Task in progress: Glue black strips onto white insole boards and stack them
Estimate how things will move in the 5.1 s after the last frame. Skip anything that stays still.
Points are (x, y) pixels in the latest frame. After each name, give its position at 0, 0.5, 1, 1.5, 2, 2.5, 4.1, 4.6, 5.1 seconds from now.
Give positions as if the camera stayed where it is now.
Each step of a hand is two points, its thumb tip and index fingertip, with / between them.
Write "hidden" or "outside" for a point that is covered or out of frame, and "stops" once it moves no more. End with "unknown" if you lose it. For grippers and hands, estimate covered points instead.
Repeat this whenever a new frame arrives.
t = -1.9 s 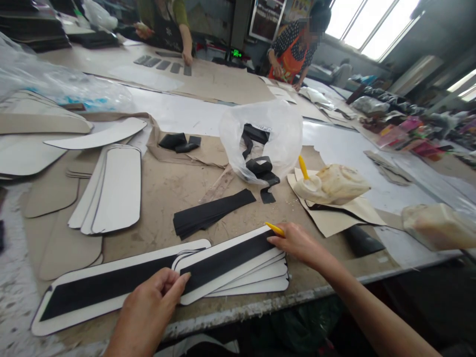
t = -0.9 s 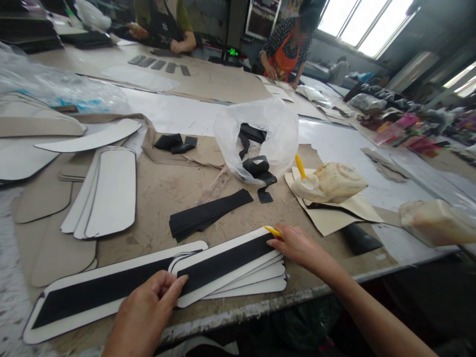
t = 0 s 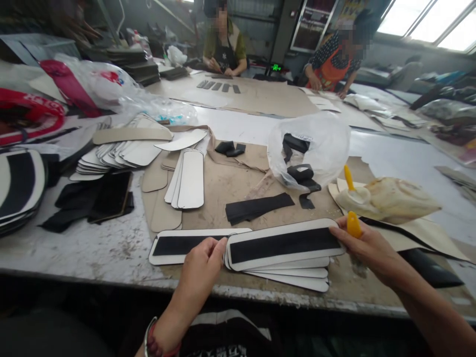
yellow-handled glue brush: (356, 236) (353, 240) (324, 241) (326, 242) (315, 250) (291, 253) (407, 185) (379, 181) (410, 194)
white insole board with black strip: (283, 245) (263, 246) (244, 251) (246, 251) (248, 251) (229, 253) (184, 228) stops
left hand: (228, 238)/(223, 257) (223, 247)/(223, 238) (211, 255)/(208, 240) (212, 254)/(208, 239) (199, 253)/(207, 244) (179, 264)/(186, 252) unknown
right hand: (330, 227)/(335, 232) (328, 224)/(330, 233) (300, 239)/(306, 248) (300, 237)/(313, 251) (292, 237)/(308, 251) (269, 236)/(280, 248) (403, 172)/(394, 182) (373, 169)/(371, 181) (409, 186)/(405, 194)

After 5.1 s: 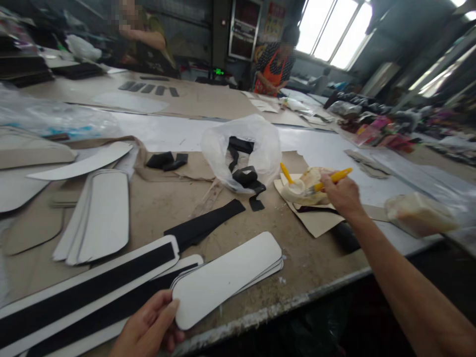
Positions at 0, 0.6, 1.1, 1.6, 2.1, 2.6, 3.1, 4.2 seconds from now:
yellow-handled glue brush: (329, 181) (237, 278) (263, 266) (297, 254) (289, 267) (278, 260) (302, 240) (299, 235)
white insole board: (229, 276) (223, 283) (219, 285) (227, 279) (226, 278) (219, 281) (221, 281) (232, 292)
bunch of black strips: (205, 224) (205, 224) (205, 224) (205, 224) (205, 224) (205, 224) (205, 224) (217, 221)
left hand: (186, 295)/(184, 301) (177, 310)/(183, 308) (177, 310)/(182, 309) (180, 305)/(183, 302) (179, 304)/(183, 302) (177, 309)/(181, 308) (159, 317)/(167, 311) (201, 231)/(207, 223)
right hand: (327, 175)/(326, 182) (235, 268)/(232, 270) (255, 259)/(256, 258) (290, 250)/(288, 250) (281, 260)/(276, 261) (269, 255)/(269, 254) (288, 237)/(285, 237) (286, 233)/(289, 240)

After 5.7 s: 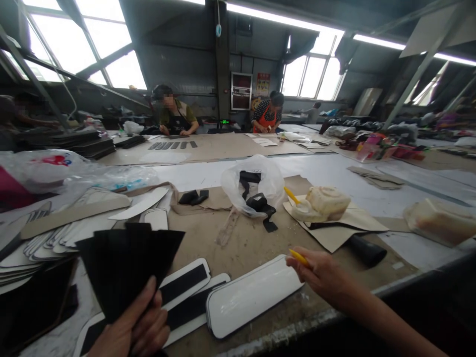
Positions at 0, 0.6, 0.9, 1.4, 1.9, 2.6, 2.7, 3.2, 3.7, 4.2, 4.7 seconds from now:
yellow-handled glue brush: (303, 261) (245, 324) (247, 299) (300, 262) (245, 282) (238, 283) (236, 284) (276, 268) (287, 260) stops
bunch of black strips: (130, 278) (174, 342) (207, 344) outside (181, 336) (190, 312) (189, 311) (187, 308) (193, 304) (197, 300) (197, 296)
black strip: hidden (212, 309) (228, 281) (285, 277) (250, 301) (251, 297) (252, 296) (253, 291) (257, 288) stops
left hand: (159, 271)/(158, 298) (201, 347)/outside (219, 345)/(236, 353) (184, 346)/outside (207, 310)/(205, 321) (218, 304)/(212, 323) (221, 301)/(211, 328) (221, 301)/(210, 342) (222, 301)/(212, 344) stops
right hand: (288, 257)/(298, 273) (211, 301)/(229, 311) (220, 277)/(235, 281) (273, 270)/(284, 275) (234, 296)/(243, 301) (233, 295)/(239, 294) (233, 295)/(237, 294) (268, 280)/(275, 281) (282, 267)/(288, 267) stops

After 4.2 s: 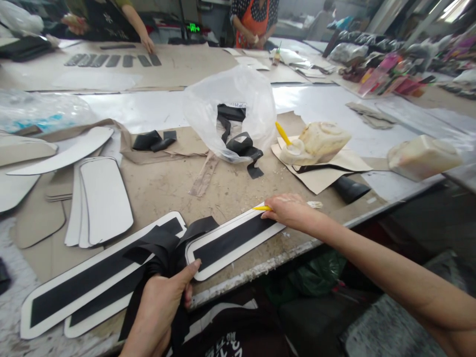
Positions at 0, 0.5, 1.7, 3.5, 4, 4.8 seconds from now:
yellow-handled glue brush: (268, 209) (269, 209) (306, 203) (272, 217) (269, 216) (262, 218)
white insole board: (238, 239) (237, 240) (239, 239) (185, 277) (191, 269) (180, 278)
bunch of black strips: (162, 266) (161, 262) (159, 266) hidden hidden (58, 340)
black strip: (238, 239) (237, 240) (239, 239) (184, 278) (190, 270) (185, 274)
right hand: (264, 216)/(270, 213) (266, 215)/(270, 213) (281, 205)/(290, 206) (242, 221)/(258, 229) (240, 224)/(256, 227) (235, 221)/(250, 227)

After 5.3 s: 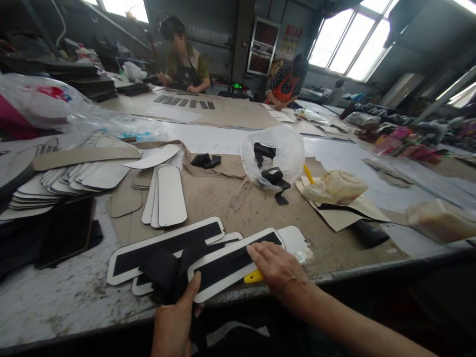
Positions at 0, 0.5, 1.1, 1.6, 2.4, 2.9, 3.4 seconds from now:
yellow-handled glue brush: (269, 270) (275, 276) (275, 276) (299, 255) (272, 265) (267, 269) (266, 269)
white insole board: (236, 263) (236, 262) (236, 262) (233, 259) (203, 270) (201, 272) (194, 276)
bunch of black strips: (170, 276) (173, 277) (173, 278) (157, 282) (102, 308) (109, 299) (83, 315)
black strip: (236, 263) (236, 262) (236, 262) (233, 259) (203, 270) (201, 272) (194, 276)
left hand: (203, 271)/(191, 270) (207, 272)/(197, 277) (206, 272)/(197, 281) (186, 272)/(182, 271) (131, 291)/(135, 282) (140, 291)/(145, 300) (124, 293)/(116, 277)
right hand: (259, 259)/(247, 249) (263, 267)/(248, 254) (270, 267)/(251, 253) (277, 235)/(281, 244) (250, 248)/(258, 257) (245, 252)/(256, 266) (244, 251)/(254, 259)

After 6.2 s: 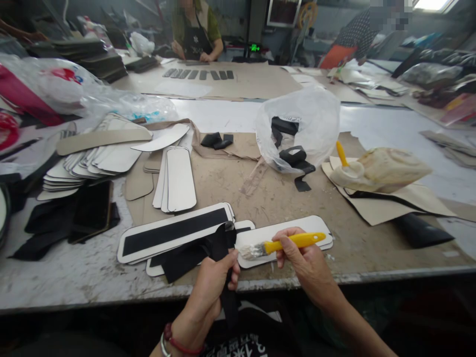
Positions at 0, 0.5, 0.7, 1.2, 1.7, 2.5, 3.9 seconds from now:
yellow-handled glue brush: (283, 244) (299, 241) (345, 234) (326, 255) (284, 249) (215, 267) (287, 268)
bunch of black strips: (212, 252) (212, 253) (214, 251) (213, 252) (211, 253) (200, 305) (200, 272)
left hand: (244, 248)/(238, 264) (242, 250)/(240, 265) (243, 250)/(241, 268) (244, 251)/(241, 262) (240, 252)/(240, 269) (222, 311)/(226, 337) (231, 278)/(230, 286)
right hand: (284, 234)/(279, 240) (301, 231)/(296, 237) (338, 227)/(336, 230) (314, 250)/(307, 246) (287, 244)/(283, 246) (212, 280)/(191, 279) (267, 279)/(282, 288)

